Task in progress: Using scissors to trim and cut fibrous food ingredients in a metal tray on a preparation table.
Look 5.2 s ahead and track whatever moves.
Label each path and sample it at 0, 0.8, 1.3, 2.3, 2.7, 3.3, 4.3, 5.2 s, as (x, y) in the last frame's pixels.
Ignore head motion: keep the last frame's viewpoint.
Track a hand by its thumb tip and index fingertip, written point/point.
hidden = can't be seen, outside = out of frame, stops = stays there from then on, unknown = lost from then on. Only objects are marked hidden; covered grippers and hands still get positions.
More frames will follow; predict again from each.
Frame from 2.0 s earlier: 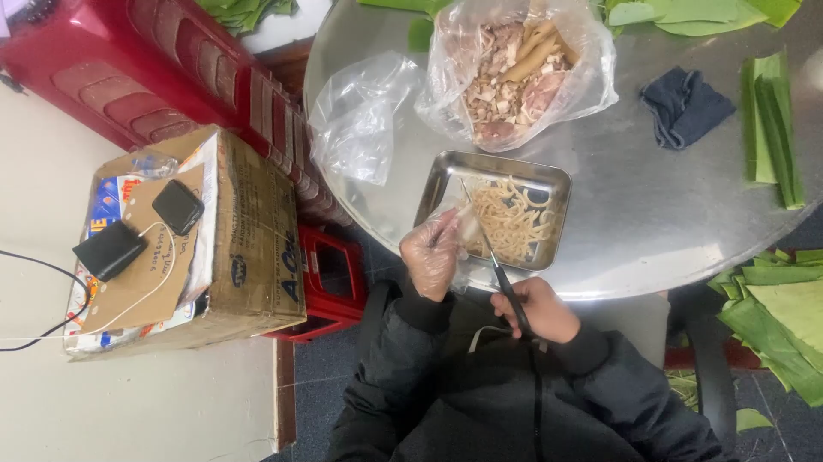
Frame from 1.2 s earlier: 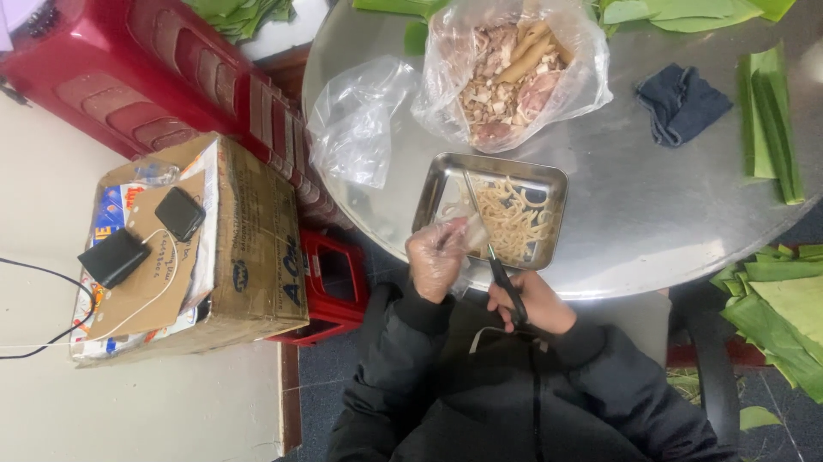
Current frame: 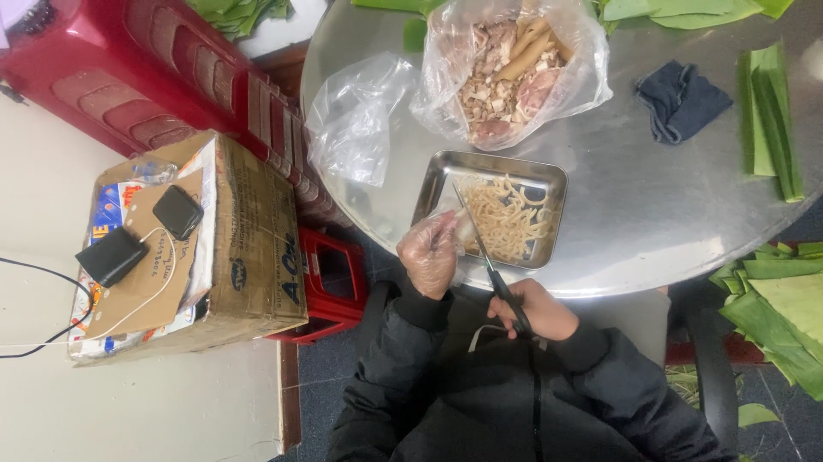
right hand: (483, 302)/(493, 321) (483, 300)/(495, 322) (482, 286)/(492, 312) (484, 284)/(488, 307) (480, 288)/(490, 312) (482, 300)/(490, 317) stops

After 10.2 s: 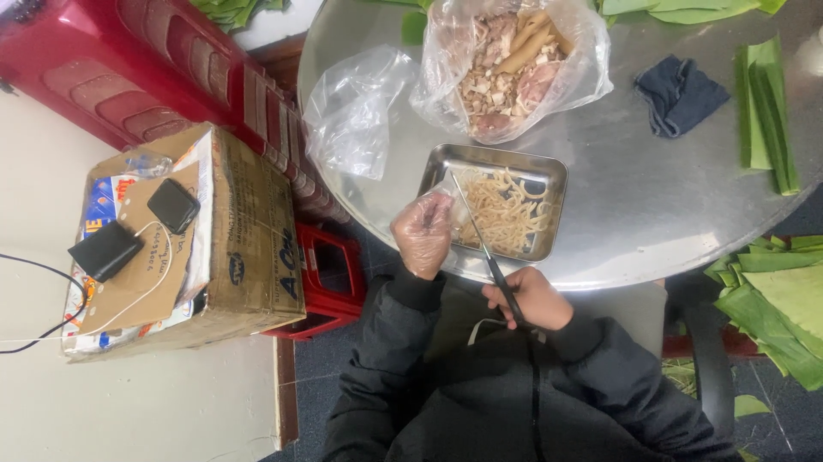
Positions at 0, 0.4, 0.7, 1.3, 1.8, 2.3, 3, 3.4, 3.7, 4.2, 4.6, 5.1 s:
black-handled kitchen scissors: (489, 255) (486, 239) (487, 243) (487, 240) (486, 250) (488, 253) (489, 251) (489, 252) (489, 252) (488, 250) (492, 233) (488, 241)
pale piece of pork skin: (459, 212) (468, 219) (466, 221) (471, 224) (456, 219) (458, 219) (460, 215) (460, 213) (459, 210) (466, 213) (474, 213) (470, 219)
left hand: (456, 197)/(451, 197) (464, 200)/(462, 200) (464, 204)/(463, 204) (471, 214)/(468, 209) (446, 209)/(440, 200) (455, 209)/(451, 200) (450, 208)/(450, 200) (451, 205)/(451, 199) (452, 203)/(452, 197) (459, 200)/(461, 197) (466, 208)/(462, 197) (459, 209)/(454, 202)
right hand: (480, 290)/(491, 309) (478, 275)/(486, 296) (479, 278)/(488, 301) (478, 272)/(485, 295) (477, 280)/(486, 299) (478, 290)/(493, 304) (480, 288)/(493, 306) (480, 288)/(492, 305) (479, 290)/(492, 307) (478, 281)/(489, 299) (480, 267)/(490, 287) (476, 273)/(486, 293)

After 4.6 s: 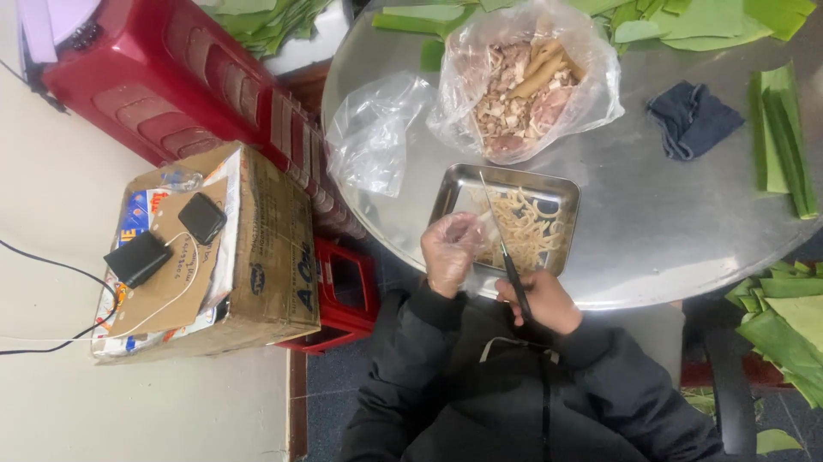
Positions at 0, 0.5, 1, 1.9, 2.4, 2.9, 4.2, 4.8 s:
black-handled kitchen scissors: (505, 252) (501, 259) (501, 272) (504, 270) (500, 273) (503, 271) (503, 260) (500, 269)
pale piece of pork skin: (487, 231) (484, 237) (474, 236) (474, 230) (470, 231) (477, 234) (483, 233) (475, 231)
left hand: (479, 226)/(476, 215) (473, 227)/(468, 221) (467, 222)/(462, 214) (463, 223)/(456, 214) (459, 221)/(455, 214) (467, 226)/(464, 218) (474, 225)/(473, 216) (467, 219)/(465, 211)
right hand: (492, 285)/(503, 305) (489, 291)/(498, 310) (490, 308)/(506, 323) (491, 307)/(502, 321) (489, 311)/(502, 324) (491, 304)/(504, 322) (491, 292)/(502, 312) (489, 305)/(508, 324)

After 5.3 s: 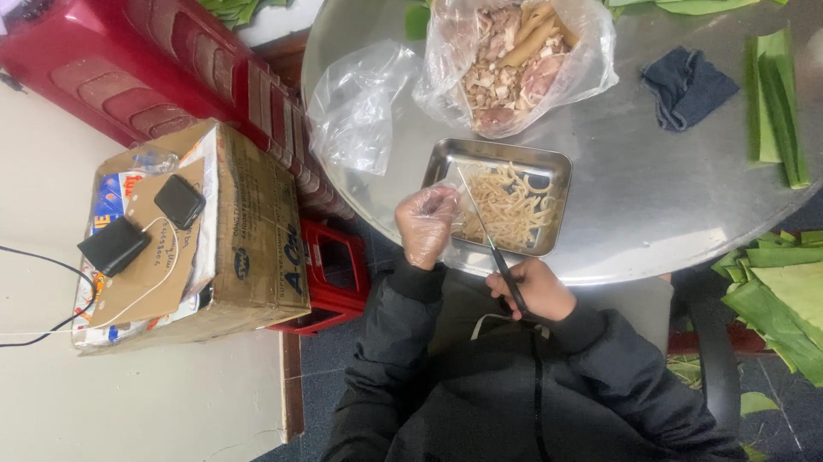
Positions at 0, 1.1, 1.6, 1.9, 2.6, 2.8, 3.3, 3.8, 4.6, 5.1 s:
pale piece of pork skin: hidden hidden hidden hidden hidden hidden (452, 205) (451, 217) (462, 219) (466, 212)
left hand: (459, 194)/(456, 185) (464, 199)/(467, 195) (455, 196)/(455, 189) (457, 196)/(456, 189) (466, 195)/(466, 186) (452, 189)/(413, 166) (455, 222)/(428, 203) (457, 229)/(449, 229) (466, 226)/(460, 236) (477, 218)/(478, 223)

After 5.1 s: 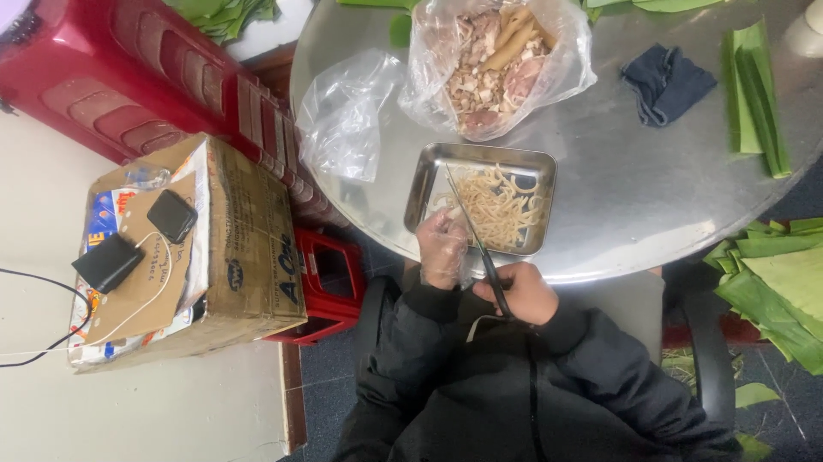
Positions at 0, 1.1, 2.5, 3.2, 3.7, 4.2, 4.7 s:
pale piece of pork skin: (454, 216) (458, 207) (448, 205) (445, 204) (444, 202) (454, 205) (453, 205)
left hand: (466, 222)/(466, 226) (458, 211)/(457, 219) (444, 212)/(447, 216) (450, 208)/(452, 211) (455, 206)/(454, 209) (458, 206)/(454, 216) (448, 208)/(447, 216)

